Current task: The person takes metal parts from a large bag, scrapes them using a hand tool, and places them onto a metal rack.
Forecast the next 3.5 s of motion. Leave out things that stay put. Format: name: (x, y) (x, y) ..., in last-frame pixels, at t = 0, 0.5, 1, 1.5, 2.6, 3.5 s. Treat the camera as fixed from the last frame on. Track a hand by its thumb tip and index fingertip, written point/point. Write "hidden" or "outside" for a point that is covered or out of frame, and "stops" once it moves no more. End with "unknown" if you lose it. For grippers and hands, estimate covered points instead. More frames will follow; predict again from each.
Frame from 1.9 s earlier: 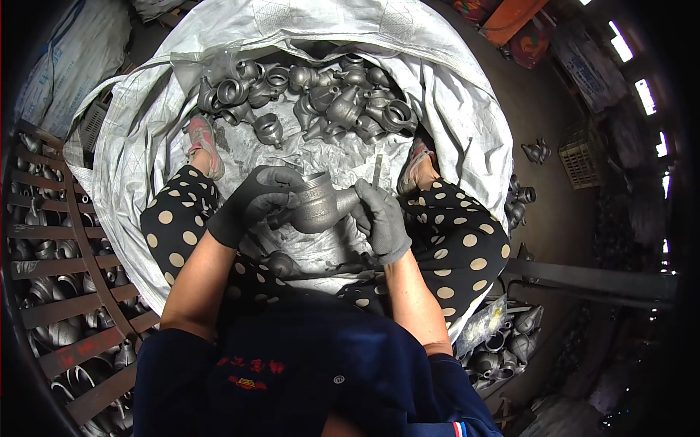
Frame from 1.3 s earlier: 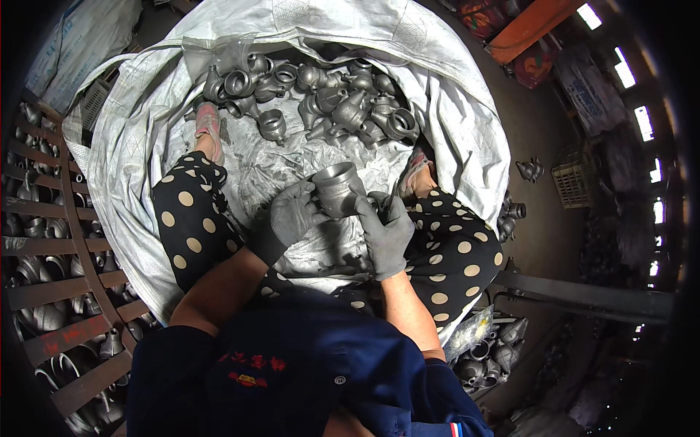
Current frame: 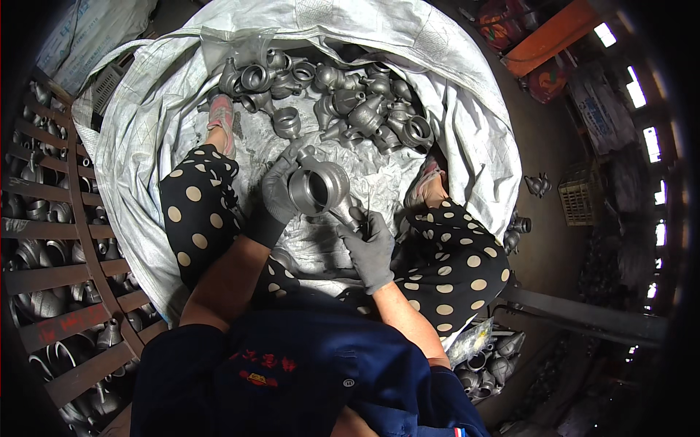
gray metal valve casting: (322, 189) (330, 188) (331, 187) (331, 188) (331, 198) (332, 200)
thin flat metal scraping tool: (367, 217) (386, 200) (390, 199) (392, 201) (392, 208) hidden
left hand: (288, 156)/(302, 143) (293, 165)/(301, 143) (293, 168)/(303, 152) (293, 167)/(304, 156) (298, 168)/(306, 161) (301, 166)/(307, 176)
right hand: (341, 227)/(351, 213) (357, 222)/(359, 204) (364, 216)/(361, 204) (371, 208)/(361, 214) stops

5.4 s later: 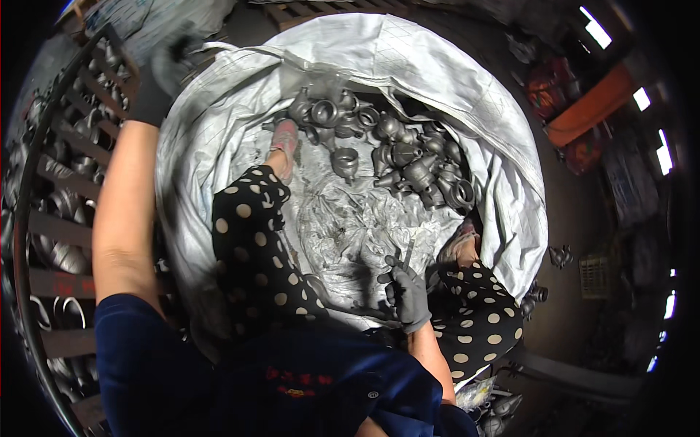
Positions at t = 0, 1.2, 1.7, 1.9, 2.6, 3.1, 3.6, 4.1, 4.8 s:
gray metal valve casting: (345, 163) (380, 209) (388, 252) (390, 241) (368, 246) (366, 245) (366, 248) stops
thin flat metal scraping tool: (408, 257) (422, 247) (434, 250) (427, 250) (406, 249) (389, 248) (389, 252) (393, 257) (396, 269)
left hand: (160, 36)/(174, 31) (368, 196)/(374, 189) (364, 216)/(381, 203) (354, 234)/(368, 210) (367, 253)/(364, 208) (362, 252)/(359, 207) (363, 254)/(359, 211) (362, 253)/(361, 215) (361, 261)/(362, 212)
right hand: (395, 267)/(383, 258) (415, 251)/(399, 247) (424, 254)/(412, 253) (426, 253)/(414, 252) (421, 265)/(421, 247) (401, 281)/(403, 253) (405, 284)/(398, 255) (408, 288)/(399, 258) (419, 287)/(403, 277)

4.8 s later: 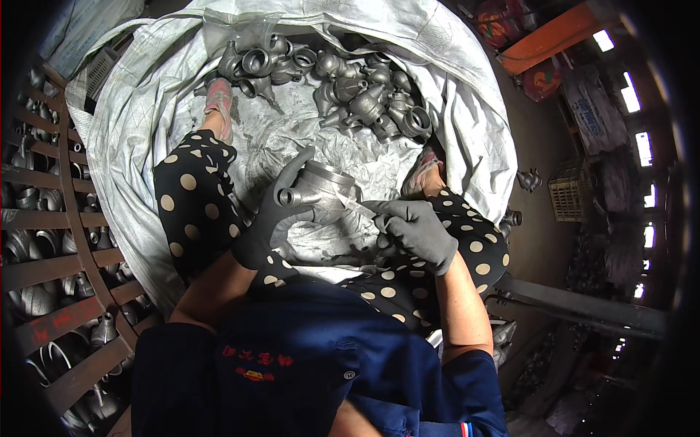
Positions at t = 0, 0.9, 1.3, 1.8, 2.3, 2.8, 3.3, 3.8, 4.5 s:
thin flat metal scraping tool: (359, 208) (350, 190) (349, 196) (348, 196) (342, 208) (378, 183) (375, 185) (402, 197) (392, 209)
left hand: (317, 204)/(310, 152) (321, 205)/(309, 153) (321, 202)/(311, 154) (322, 206)/(310, 151) (318, 206)/(311, 155) (326, 222)/(325, 163) (325, 219)/(323, 163) (325, 215)/(323, 160) (321, 212)/(320, 161)
right hand: (387, 223)/(368, 215) (368, 219)/(363, 189) (373, 224)/(362, 198) (373, 223)/(363, 197) (369, 229)/(358, 212) (348, 208)/(349, 187) (347, 207)/(343, 194) (371, 202)/(368, 181) (366, 213)/(358, 191)

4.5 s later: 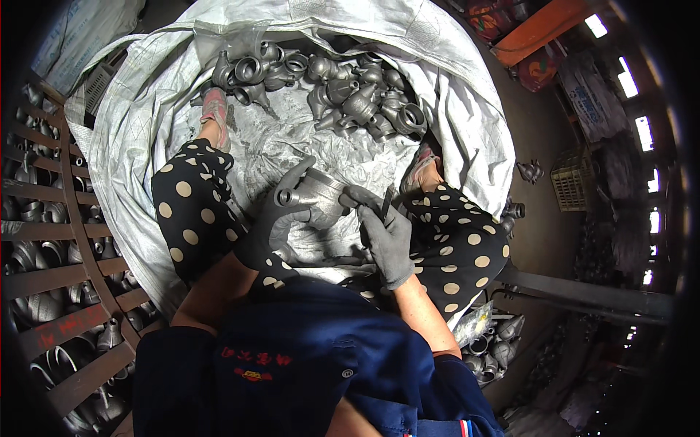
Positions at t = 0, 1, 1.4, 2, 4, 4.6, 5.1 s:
gray metal valve casting: (319, 199) (315, 184) (311, 181) (322, 193) (312, 185) (94, 95) hidden
thin flat metal scraping tool: (386, 206) (373, 190) (370, 190) (385, 193) (364, 197) hidden hidden
left hand: (316, 212)/(314, 162) (292, 178)/(310, 165) (270, 159)/(285, 149) (284, 169)/(296, 165) (284, 169)/(295, 156) (53, 112)/(83, 71) unknown
right hand: (360, 211)/(352, 189) (359, 202)/(352, 192) (353, 197)/(340, 216) (369, 193)/(354, 206) (352, 201)/(344, 223) (359, 196)/(341, 206) (355, 211)/(342, 205)

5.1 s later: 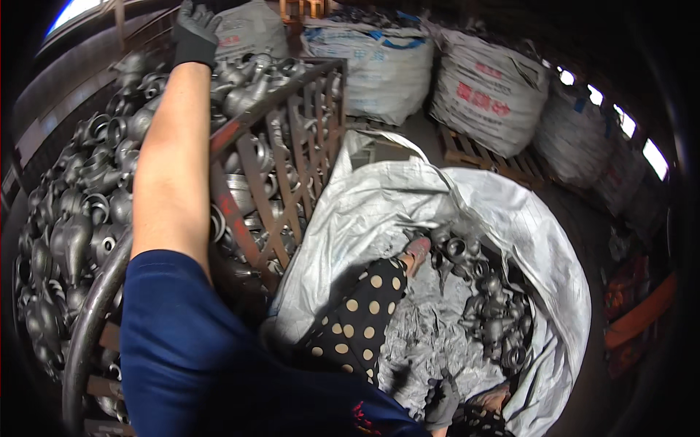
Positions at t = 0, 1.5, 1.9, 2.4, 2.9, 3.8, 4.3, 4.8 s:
gray metal valve casting: (456, 249) (454, 313) (457, 361) (442, 368) (454, 347) (458, 337) (460, 341) (461, 347)
thin flat metal scraping tool: hidden (460, 372) (486, 371) (491, 366) (471, 371) (482, 381) stops
left hand: (184, 6)/(190, 5) (453, 308)/(458, 308) (458, 356)/(459, 355) (468, 347)/(470, 373) (466, 313)/(476, 337) (449, 312)/(464, 323) (454, 312)/(466, 321) (459, 321)/(461, 319)
right hand: (448, 379)/(442, 371) (452, 370)/(448, 364) (470, 370)/(472, 364) (467, 371)/(468, 360) (456, 373)/(445, 369) (473, 379)/(466, 364) (470, 376)/(473, 365) (468, 377)/(470, 368)

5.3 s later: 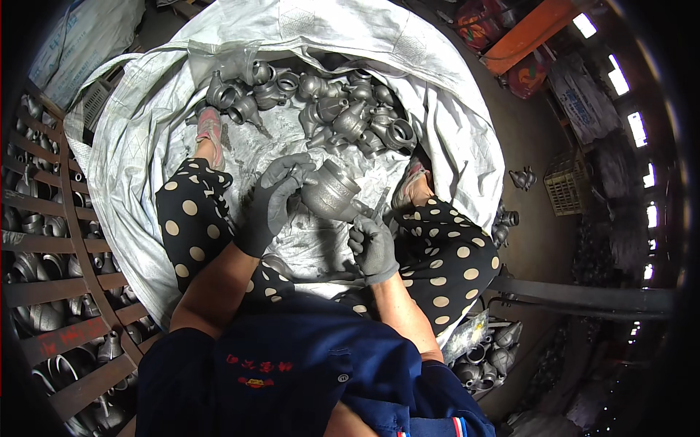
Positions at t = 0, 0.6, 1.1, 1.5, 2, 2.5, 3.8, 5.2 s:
gray metal valve casting: (329, 191) (321, 197) (309, 204) (309, 207) (312, 204) (310, 208) (312, 207) (310, 200)
thin flat metal scraping tool: (380, 206) (366, 206) (331, 194) (327, 196) (334, 196) (325, 194) (331, 198) (347, 199)
left hand: (299, 176)/(306, 156) (301, 176)/(313, 164) (292, 173)/(300, 165) (296, 176)/(302, 169) (302, 178)/(303, 172) (299, 178)/(302, 174) (309, 188)/(310, 181) (292, 177)/(299, 169)
right hand: (361, 220)/(352, 202) (350, 227)/(341, 214) (343, 222)/(342, 195) (336, 227)/(337, 199) (339, 222)/(338, 197) (337, 226)/(338, 197) (338, 220)/(339, 195) (356, 211)/(356, 191)

